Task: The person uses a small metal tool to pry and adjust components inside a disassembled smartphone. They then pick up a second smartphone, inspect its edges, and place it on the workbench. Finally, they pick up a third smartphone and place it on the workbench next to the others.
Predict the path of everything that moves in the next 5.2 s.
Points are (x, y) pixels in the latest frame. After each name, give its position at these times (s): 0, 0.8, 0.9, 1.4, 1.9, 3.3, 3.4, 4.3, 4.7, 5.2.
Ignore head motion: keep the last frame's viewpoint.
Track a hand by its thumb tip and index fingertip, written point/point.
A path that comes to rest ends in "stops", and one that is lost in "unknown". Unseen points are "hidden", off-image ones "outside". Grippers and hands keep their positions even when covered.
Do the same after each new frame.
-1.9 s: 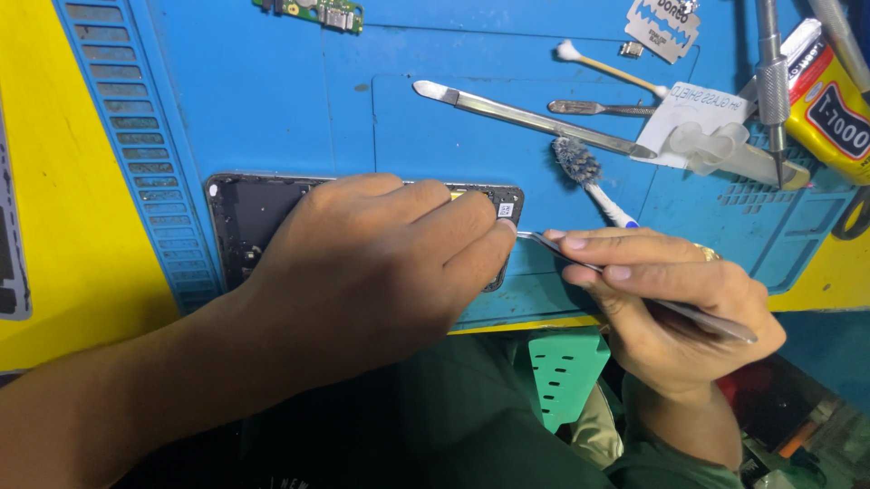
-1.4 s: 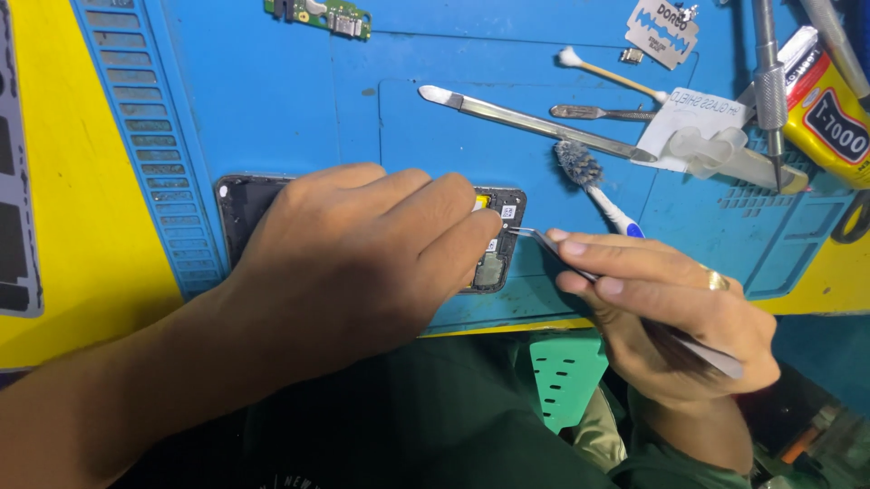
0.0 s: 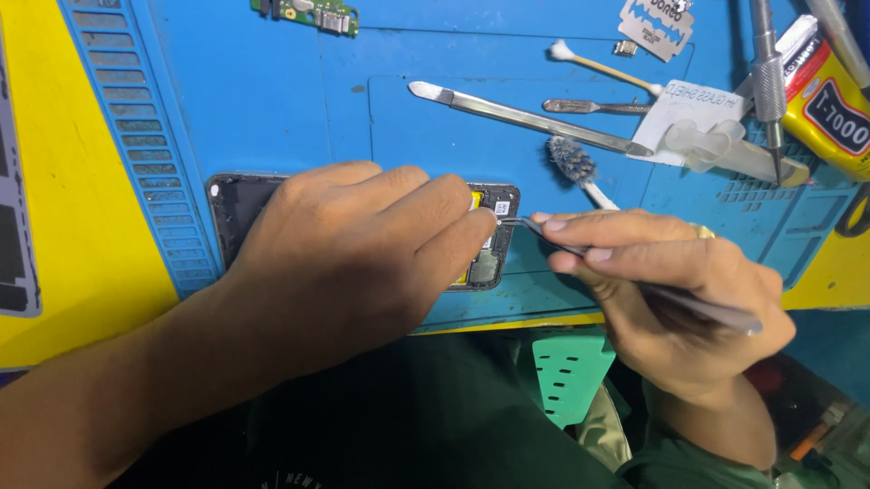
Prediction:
curved metal tweezers: (636, 280) (620, 291) (619, 294) (616, 291) (639, 261) (618, 304) (589, 313) (627, 292) (628, 77) (633, 115)
left hand: (471, 208)/(431, 259) (458, 197)/(420, 253) (460, 196)/(418, 252) (460, 194)/(419, 248) (469, 196)/(429, 242) (460, 195)/(432, 227) (452, 193)/(413, 241) (406, 186)/(376, 238) outside outside
right hand: (556, 268)/(592, 253) (586, 276)/(584, 276) (580, 281)/(584, 281) (577, 276)/(583, 275) (566, 240)/(607, 240) (564, 286)/(579, 288) (556, 297)/(557, 298) (612, 288)/(617, 269) (607, 156)/(636, 134) outside

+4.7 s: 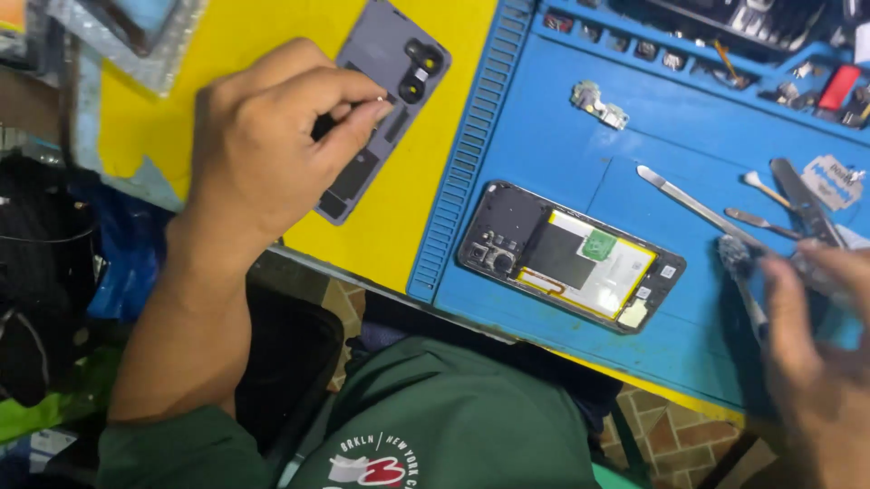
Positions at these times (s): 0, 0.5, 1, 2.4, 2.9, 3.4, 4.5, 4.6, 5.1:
opened smartphone with yellow-edged battery: (571, 257) (571, 257) (564, 253) hidden hidden hidden (164, 41) (167, 49) (421, 100)
left hand: (383, 102)/(368, 92) (411, 134)/(412, 106) (547, 294)/(578, 244) unknown
right hand: (772, 265)/(806, 254) outside outside unknown

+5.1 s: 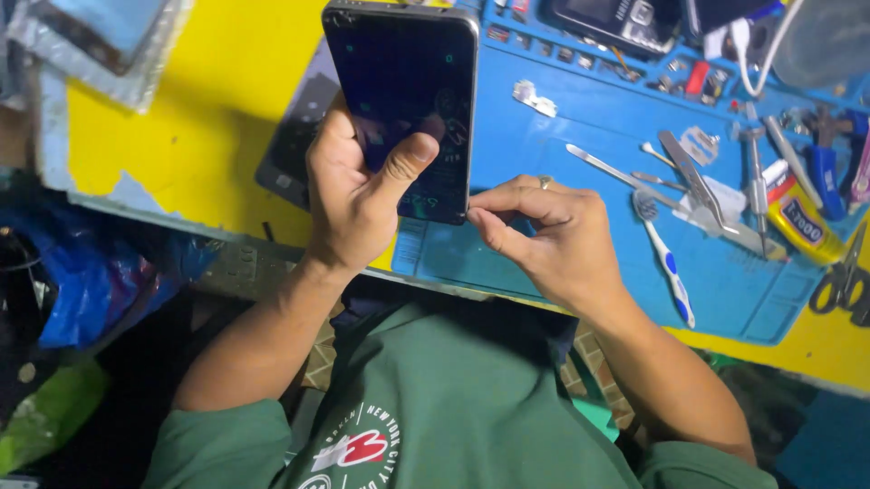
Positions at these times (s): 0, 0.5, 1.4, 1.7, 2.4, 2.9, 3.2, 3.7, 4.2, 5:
opened smartphone with yellow-edged battery: (408, 111) (462, 131) (510, 165) (530, 165) (559, 183) (569, 206) (568, 231) (522, 227) (522, 209) (544, 229)
left hand: (429, 139)/(404, 97) (481, 155)/(457, 117) (515, 184)/(508, 137) (565, 225)/(490, 117) (603, 220)/(573, 114) (615, 247)/(599, 154) (625, 274)/(591, 203) (496, 236)/(507, 181) (516, 224)/(521, 202) (544, 235)/(557, 225)
right hand: (472, 219)/(468, 209) (510, 229)/(508, 218) (576, 156)/(598, 97) (603, 160)/(607, 130) (615, 211)/(619, 197) (611, 237)/(625, 232) (628, 236)/(623, 203) (622, 240)/(628, 223) (613, 249)/(613, 246) (618, 256)/(606, 249)

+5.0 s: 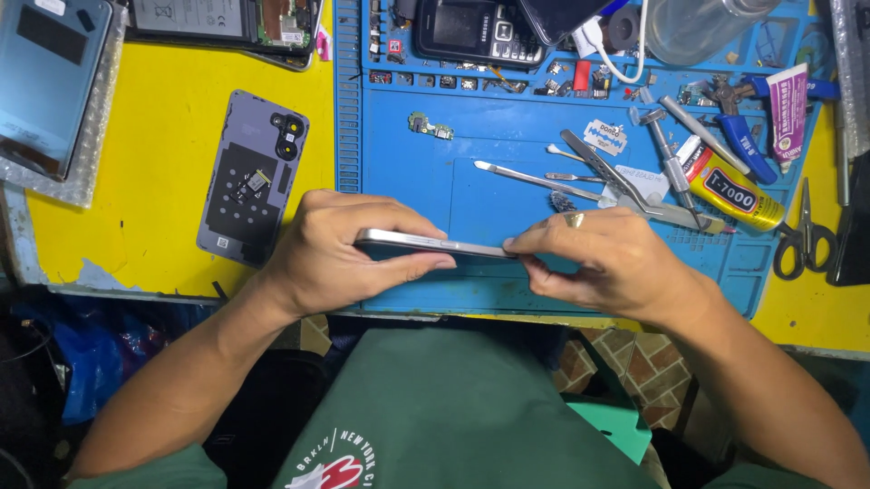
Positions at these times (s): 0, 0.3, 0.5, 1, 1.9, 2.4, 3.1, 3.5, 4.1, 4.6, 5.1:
opened smartphone with yellow-edged battery: (442, 247) (463, 270) (468, 274) (441, 291) (427, 176) (435, 175) (471, 186) (482, 195) (465, 203) (447, 208) (450, 209)
black phone midframe with silver rim: hidden hidden hidden (452, 286) (434, 174) (440, 169) (501, 145) (517, 160) (490, 172) (468, 188) (471, 193)
left hand: (437, 254)/(441, 243) (461, 271)/(470, 264) (467, 272)/(420, 281) (437, 329)/(447, 299) (446, 270)/(410, 120) (452, 251)/(407, 116) (473, 221)/(434, 135) (461, 223)/(447, 147) (484, 287)/(447, 140) (475, 298)/(455, 165) (474, 289)/(443, 161)
right hand: (526, 260)/(510, 255) (470, 264)/(465, 264) (456, 265)/(455, 251) (510, 334)/(454, 266) (458, 299)/(443, 205) (461, 300)/(454, 205) (549, 195)/(562, 165) (565, 200)/(568, 179) (500, 246)/(528, 181) (470, 242)/(501, 175) (484, 224)/(492, 183)

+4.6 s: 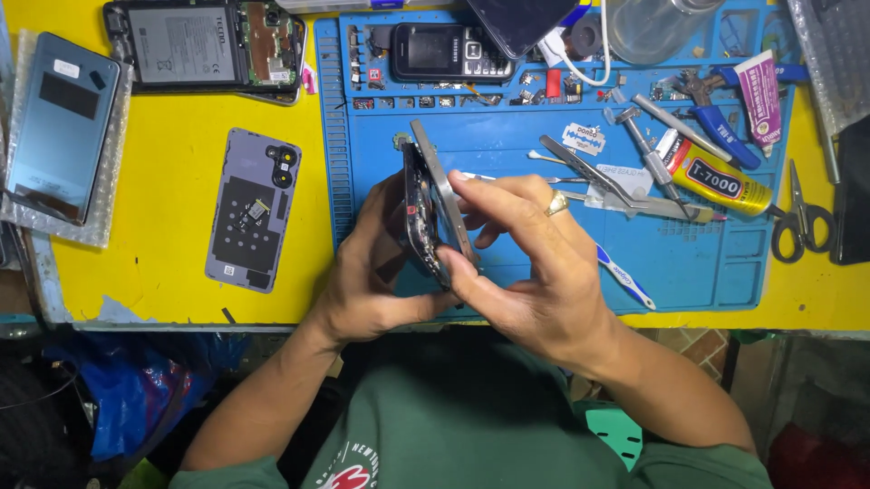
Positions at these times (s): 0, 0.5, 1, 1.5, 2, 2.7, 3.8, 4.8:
opened smartphone with yellow-edged battery: (423, 217) (429, 218) (409, 229) (141, 324) (189, 324) (254, 291) (429, 273) (371, 242)
black phone midframe with silver rim: (444, 197) (448, 202) (474, 187) (306, 193) (273, 195) (220, 207) stops
left hand: (458, 301)/(427, 176) (458, 293)/(417, 174) (428, 309)/(391, 182) (171, 379)/(126, 268) (176, 389)/(153, 288) (215, 355)/(245, 252) (438, 351)/(418, 271) (366, 296)/(357, 207)
right hand: (443, 247)/(461, 180) (457, 228)/(455, 189) (494, 179)/(520, 118) (322, 175)/(328, 116) (285, 209)/(290, 134) (318, 265)/(325, 259) (425, 252)/(435, 253) (435, 304)/(430, 287)

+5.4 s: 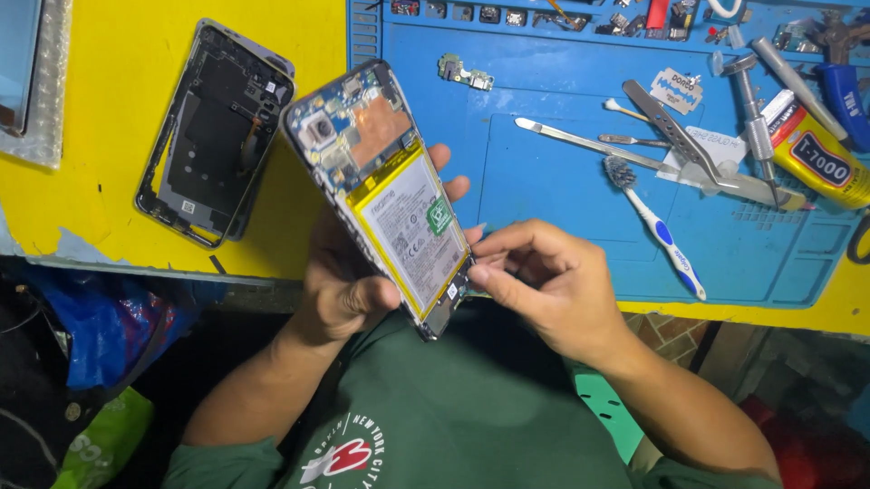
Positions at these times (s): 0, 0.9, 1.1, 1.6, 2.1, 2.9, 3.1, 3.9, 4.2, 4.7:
opened smartphone with yellow-edged battery: (387, 200) (452, 242) (457, 250) (449, 243) stops
replacement screen with blue-grey back: (16, 57) (16, 57) (16, 57) (22, 2) (181, 56) (459, 152) (465, 163) (452, 161) (447, 161) (456, 161)
blue and white toothbrush: (657, 227) (657, 227) (657, 227) (775, 110) (776, 78) (776, 78) (776, 78) (776, 78) (776, 78) hidden
left hand: (395, 297)/(386, 164) (416, 282)/(391, 200) (425, 299)/(385, 207) (76, 23)/outside unknown
right hand: (479, 280)/(479, 254) (562, 230)/(563, 202) (633, 234)/(663, 184) (738, 143)/(740, 111) (596, 187)/(601, 169) (566, 167)/(592, 108) (560, 166)/(585, 110) (551, 219)/(547, 205) (548, 218)/(542, 205) (541, 221)/(541, 204)

